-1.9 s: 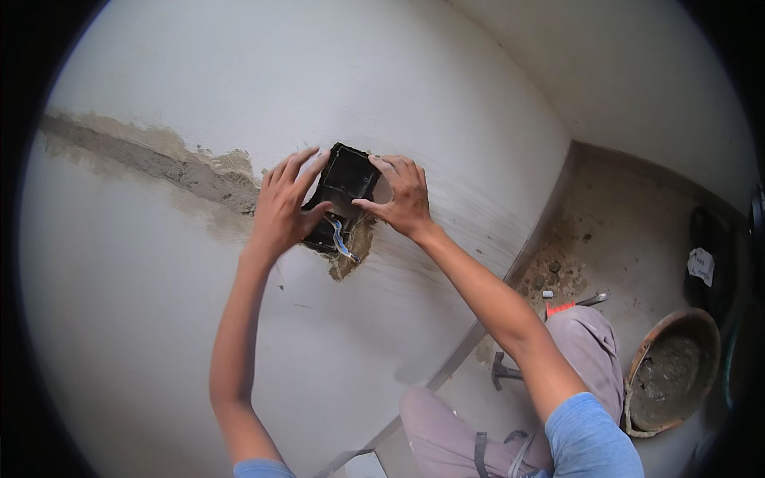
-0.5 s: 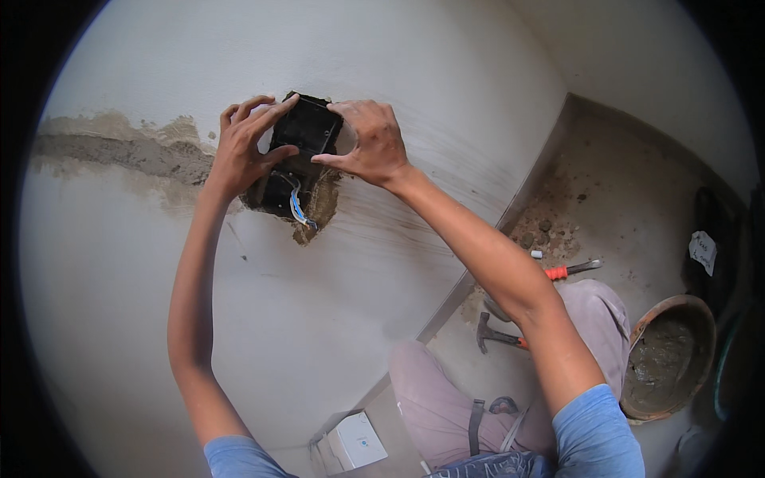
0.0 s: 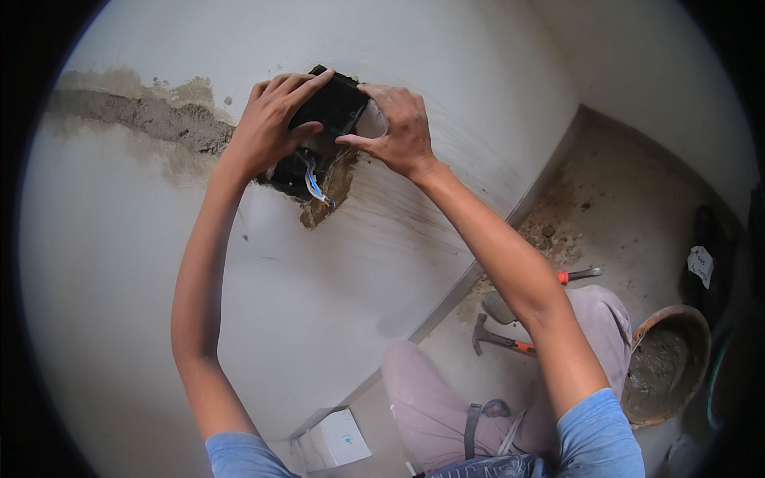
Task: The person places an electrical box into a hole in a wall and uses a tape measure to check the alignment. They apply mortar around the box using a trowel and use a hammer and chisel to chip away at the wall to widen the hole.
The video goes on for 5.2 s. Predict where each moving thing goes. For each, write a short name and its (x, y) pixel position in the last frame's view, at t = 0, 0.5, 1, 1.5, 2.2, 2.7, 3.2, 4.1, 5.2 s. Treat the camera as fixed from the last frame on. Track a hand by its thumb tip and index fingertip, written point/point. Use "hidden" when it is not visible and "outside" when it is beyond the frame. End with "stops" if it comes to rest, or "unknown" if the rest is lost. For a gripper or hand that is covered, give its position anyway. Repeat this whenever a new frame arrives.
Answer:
claw hammer with orange handle: (503, 342) (503, 342) (503, 342) (503, 348) (415, 205) (414, 162) (415, 163) (403, 166) (395, 132)
left hand: (316, 127)/(334, 72) (319, 122)/(337, 67) (320, 123)/(335, 66) (328, 107)/(341, 59) (328, 125)/(338, 65) (325, 132)/(332, 71) (325, 137)/(336, 74) unknown
right hand: (343, 140)/(363, 89) (339, 138)/(361, 87) (476, 183)/(484, 178) (513, 348)/(517, 337) (440, 206)/(442, 211) (397, 188)/(404, 177) (402, 193)/(407, 174) (395, 192)/(403, 183) (389, 151)/(398, 147)

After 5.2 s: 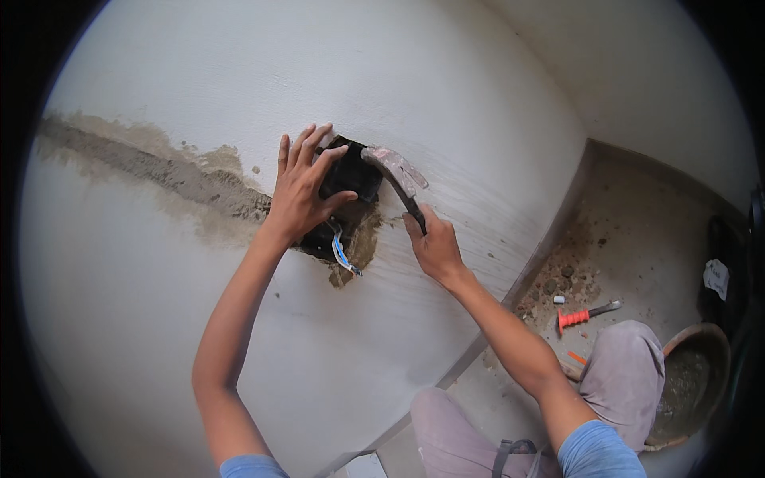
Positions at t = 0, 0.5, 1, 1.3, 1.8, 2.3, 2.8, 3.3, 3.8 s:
claw hammer with orange handle: (410, 204) (419, 251) (410, 247) (395, 208) (410, 197) (422, 205) (434, 233) (389, 216) (420, 207)
left hand: (353, 195)/(345, 148) (348, 193)/(350, 145) (348, 195)/(348, 141) (347, 190)/(324, 124) (345, 189)/(340, 133) (345, 190)/(349, 144) (342, 191)/(347, 144) (342, 191)/(332, 131) (343, 189)/(351, 144)
right hand: (408, 216)/(415, 210) (412, 265)/(419, 244) (405, 260)/(410, 249) (394, 225)/(405, 219) (403, 210)/(409, 201) (419, 217)/(426, 212) (422, 239)/(428, 233) (387, 228)/(399, 220) (415, 223)/(422, 218)

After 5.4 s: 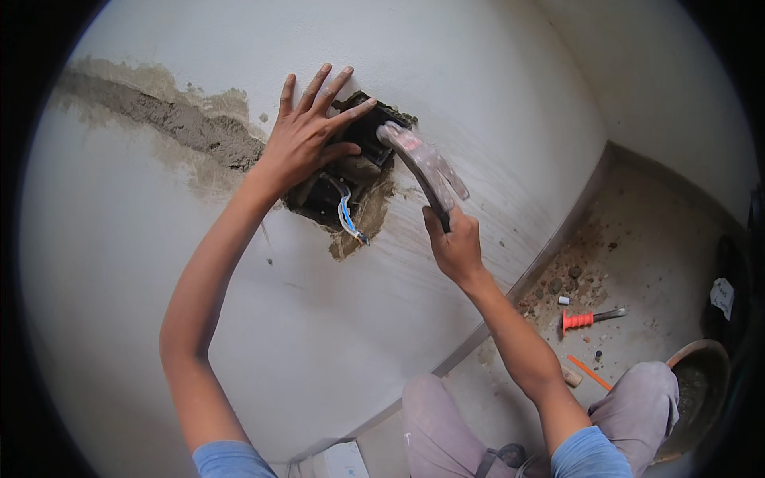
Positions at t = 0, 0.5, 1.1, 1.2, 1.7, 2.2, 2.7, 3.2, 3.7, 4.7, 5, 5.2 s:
claw hammer with orange handle: (435, 200) (436, 211) (425, 212) (424, 219) (422, 196) (420, 206) (425, 216) (422, 204) (417, 210) (410, 208) (415, 202) (420, 185)
right hand: (422, 207)/(431, 205) (425, 213)/(432, 211) (420, 223)/(430, 218) (417, 225)/(427, 221) (423, 215)/(432, 214) (417, 213)/(427, 211) (421, 217)/(431, 216) (423, 213)/(433, 214) (420, 216)/(431, 217) (412, 219)/(422, 219) (413, 211)/(423, 212) (415, 198)/(426, 199)

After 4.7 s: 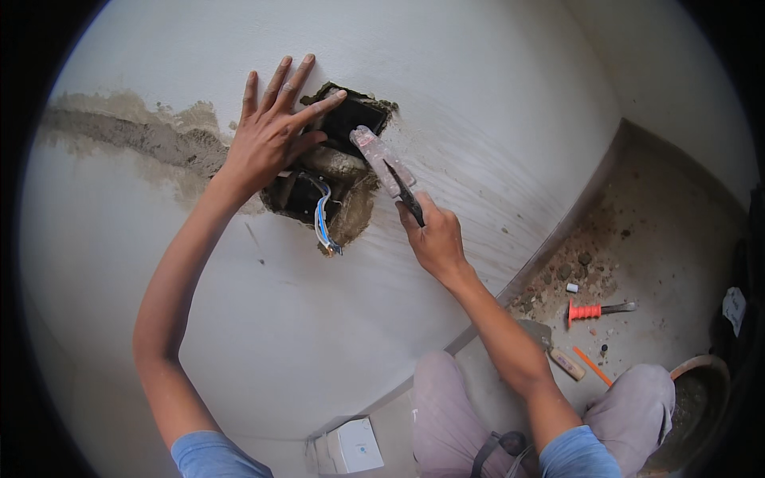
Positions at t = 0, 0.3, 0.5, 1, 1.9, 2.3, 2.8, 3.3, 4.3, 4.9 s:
claw hammer with orange handle: (405, 195) (409, 190) (411, 174) (390, 150) (428, 180) (414, 166) (502, 195) (642, 286) (639, 303) (639, 303)
left hand: (322, 135)/(343, 96) (322, 132)/(344, 95) (324, 133)/(332, 79) (325, 132)/(320, 67) (320, 143)/(333, 95) stops
right hand: (403, 210)/(413, 210) (403, 203)/(414, 203) (402, 191)/(415, 190) (389, 166)/(403, 164) (418, 193)/(429, 189) (408, 178)/(420, 175) (490, 195)/(492, 195) (637, 274)/(646, 276) unknown

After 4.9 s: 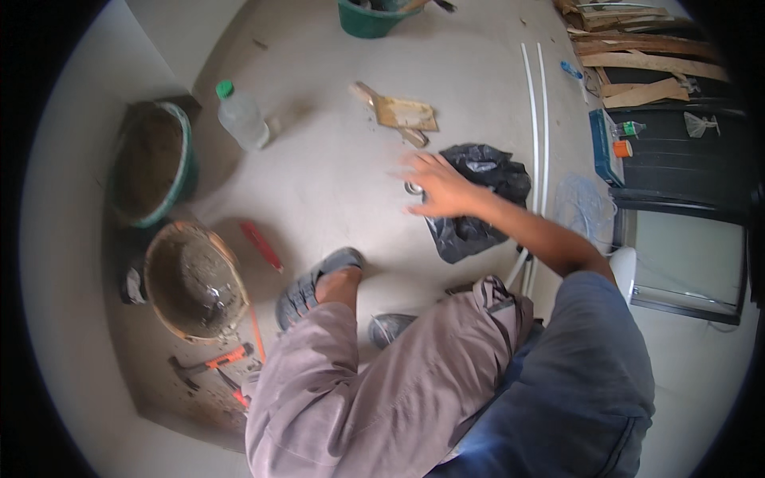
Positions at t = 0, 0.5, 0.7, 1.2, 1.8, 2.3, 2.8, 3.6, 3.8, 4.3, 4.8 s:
yellow tape measure: hidden hidden hidden hidden (446, 425) (449, 382) outside outside outside outside outside
left hand: (365, 227)/(344, 207) (375, 231)/(357, 208) (368, 228)/(351, 204) (306, 376)/(270, 368) (424, 393)/(413, 391) (442, 384)/(448, 391) outside outside outside outside outside
right hand: (413, 208)/(397, 172) (452, 271)/(445, 253) (463, 313)/(459, 302) (473, 269)/(470, 265) (236, 456)/(244, 428) (295, 475)/(289, 455) outside unknown

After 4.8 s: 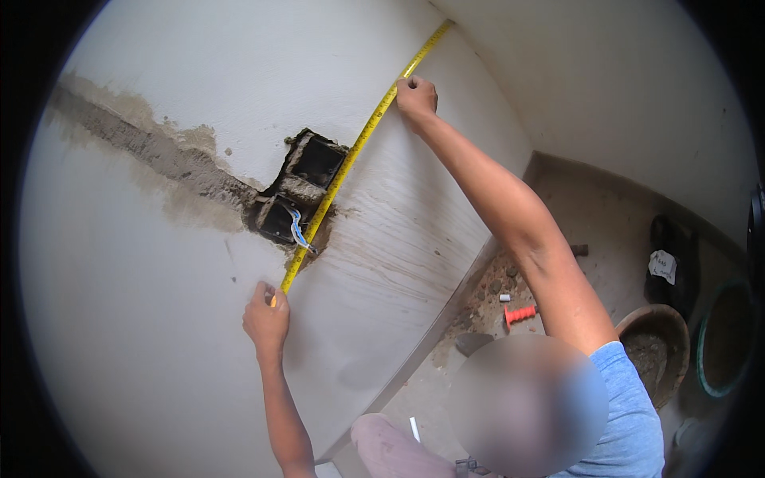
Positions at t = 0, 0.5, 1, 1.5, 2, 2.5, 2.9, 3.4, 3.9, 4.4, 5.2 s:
claw hammer with orange handle: (578, 252) (578, 252) (578, 252) (578, 252) (578, 252) (578, 252) (549, 304) (574, 299) (580, 281) stops
yellow tape measure: (274, 301) (275, 300) (277, 297) (277, 298) (277, 320) (387, 400) hidden hidden hidden (387, 460) (387, 460)
left hand: (279, 293)/(273, 295) (277, 295)/(271, 296) (276, 294)/(270, 295) (277, 294)/(271, 296) (286, 303)/(282, 304) (383, 388)/(382, 384) (383, 447)/(382, 450) (388, 453)/(381, 454) (413, 415)/(406, 400) (207, 303)/(188, 286) (192, 278)/(170, 260)
right hand: (400, 80)/(402, 92) (397, 80)/(399, 93) (397, 79)/(398, 92) (397, 79)/(398, 91) (407, 101)/(408, 116) (476, 432)/(483, 429) (561, 293)/(573, 294) (574, 295)/(591, 292) (528, 258)/(537, 258) (498, 298)/(497, 283) (529, 258)/(532, 256)

